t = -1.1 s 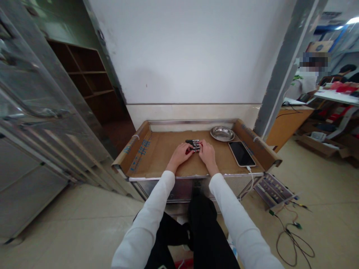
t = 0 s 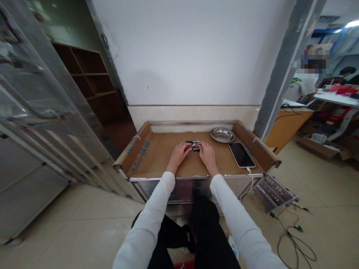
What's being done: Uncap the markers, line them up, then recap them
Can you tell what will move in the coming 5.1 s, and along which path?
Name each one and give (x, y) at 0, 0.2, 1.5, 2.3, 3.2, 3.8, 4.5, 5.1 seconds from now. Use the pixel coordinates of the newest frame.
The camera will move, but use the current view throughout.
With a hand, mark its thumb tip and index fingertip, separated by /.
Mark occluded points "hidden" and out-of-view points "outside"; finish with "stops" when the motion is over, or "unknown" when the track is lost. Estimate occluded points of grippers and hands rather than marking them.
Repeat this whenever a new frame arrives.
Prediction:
red marker: (191, 147) (191, 147) (176, 145) (172, 147) stops
left hand: (191, 149)/(191, 146) (191, 149)/(191, 146) (180, 147)/(182, 146) (191, 152)/(192, 151) stops
right hand: (200, 146)/(198, 146) (200, 145)/(198, 145) (200, 151)/(196, 150) (199, 150)/(197, 149) (196, 151)/(193, 151) (195, 150)/(192, 150) (201, 145)/(199, 144) (198, 149)/(193, 144)

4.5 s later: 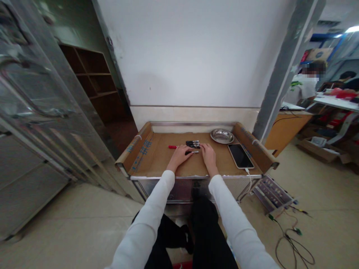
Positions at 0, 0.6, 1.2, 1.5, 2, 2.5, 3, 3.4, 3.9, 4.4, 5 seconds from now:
black marker: (192, 152) (190, 149) (178, 148) (177, 150) (173, 148) stops
black marker: (193, 146) (193, 146) (193, 146) (193, 146) (193, 146) (193, 146) (194, 147) (194, 146) (193, 148) (181, 144) (176, 149)
left hand: (192, 153)/(193, 151) (191, 151)/(191, 150) (180, 149)/(179, 148) (179, 149)/(178, 148) (191, 149)/(193, 148) (191, 149)/(193, 149) (193, 151)/(194, 151) (193, 151)/(196, 144) (194, 150)/(195, 148) (185, 144)/(185, 143) (181, 149)/(179, 147)
right hand: (201, 146)/(199, 145) (197, 150)/(192, 144) (197, 152)/(191, 148) (197, 152)/(192, 149) (200, 151)/(198, 148) (200, 151)/(199, 148) (197, 150)/(193, 149) (199, 148)/(197, 146) (201, 148)/(197, 147) (198, 151)/(195, 140) (199, 150)/(196, 143)

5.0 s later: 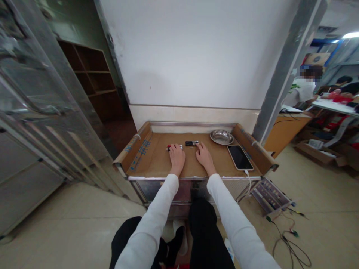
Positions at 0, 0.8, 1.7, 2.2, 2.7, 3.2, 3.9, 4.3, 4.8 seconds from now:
black marker: (192, 145) (192, 145) (192, 145) (192, 145) (192, 145) (193, 146) (193, 153) (193, 148) (192, 146)
left hand: (180, 150)/(179, 148) (188, 149)/(189, 147) (190, 151)/(190, 150) (193, 151)/(192, 150) (191, 148)/(191, 150) (192, 148)/(193, 146) (195, 154)/(195, 152) (192, 150)/(192, 148) (192, 149)/(193, 146)

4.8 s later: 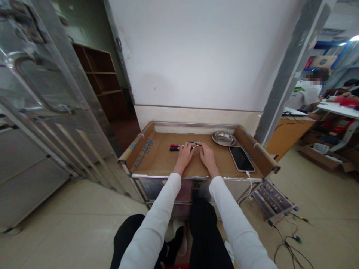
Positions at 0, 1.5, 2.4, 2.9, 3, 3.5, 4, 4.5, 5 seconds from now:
black marker: (194, 146) (174, 151) stops
left hand: (194, 149)/(195, 146) (183, 151)/(181, 149) (193, 152)/(194, 150) (197, 152)/(196, 151) (196, 151)/(196, 151) (195, 150)/(196, 150) stops
right hand: (201, 149)/(197, 143) (199, 151)/(196, 151) (197, 152)/(197, 152) (200, 151)/(199, 144) (200, 151)/(199, 144) (201, 151)/(201, 144) (201, 151)/(200, 150) (200, 151)/(198, 150) (200, 151)/(197, 150)

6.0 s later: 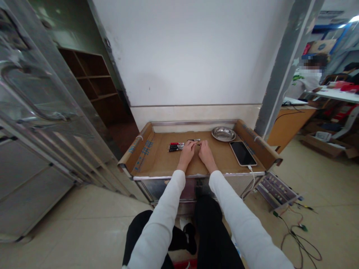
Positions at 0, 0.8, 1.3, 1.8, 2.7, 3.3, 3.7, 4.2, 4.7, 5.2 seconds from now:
black marker: (195, 140) (195, 140) (198, 143) (196, 147) (188, 146) (177, 151) stops
left hand: (195, 144)/(198, 142) (194, 145)/(195, 141) (197, 147)/(198, 143) (195, 149)/(195, 147) (191, 148)/(191, 147) (182, 152)/(180, 148) (182, 152)/(179, 148) (194, 149)/(196, 149) stops
right hand: (203, 148)/(198, 145) (199, 147)/(195, 145) (202, 144)/(199, 142) (203, 144)/(200, 143) (196, 151)/(193, 138) (200, 150)/(199, 148) stops

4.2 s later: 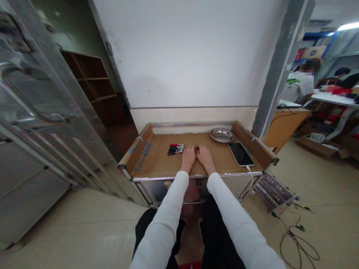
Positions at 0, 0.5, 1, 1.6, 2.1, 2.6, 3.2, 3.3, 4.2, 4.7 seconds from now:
black marker: (174, 154) (174, 154) (174, 154) (175, 153) (194, 149) (193, 148) (193, 143) (192, 145) (186, 145) (193, 148)
left hand: (193, 150)/(195, 150) (192, 152)/(195, 150) (192, 152)/(195, 150) (182, 150)/(181, 149) (194, 151)/(196, 149) (190, 150)/(190, 144) (194, 146)/(193, 140) (194, 146)/(192, 141) (185, 146)/(186, 143) (188, 149)/(192, 147)

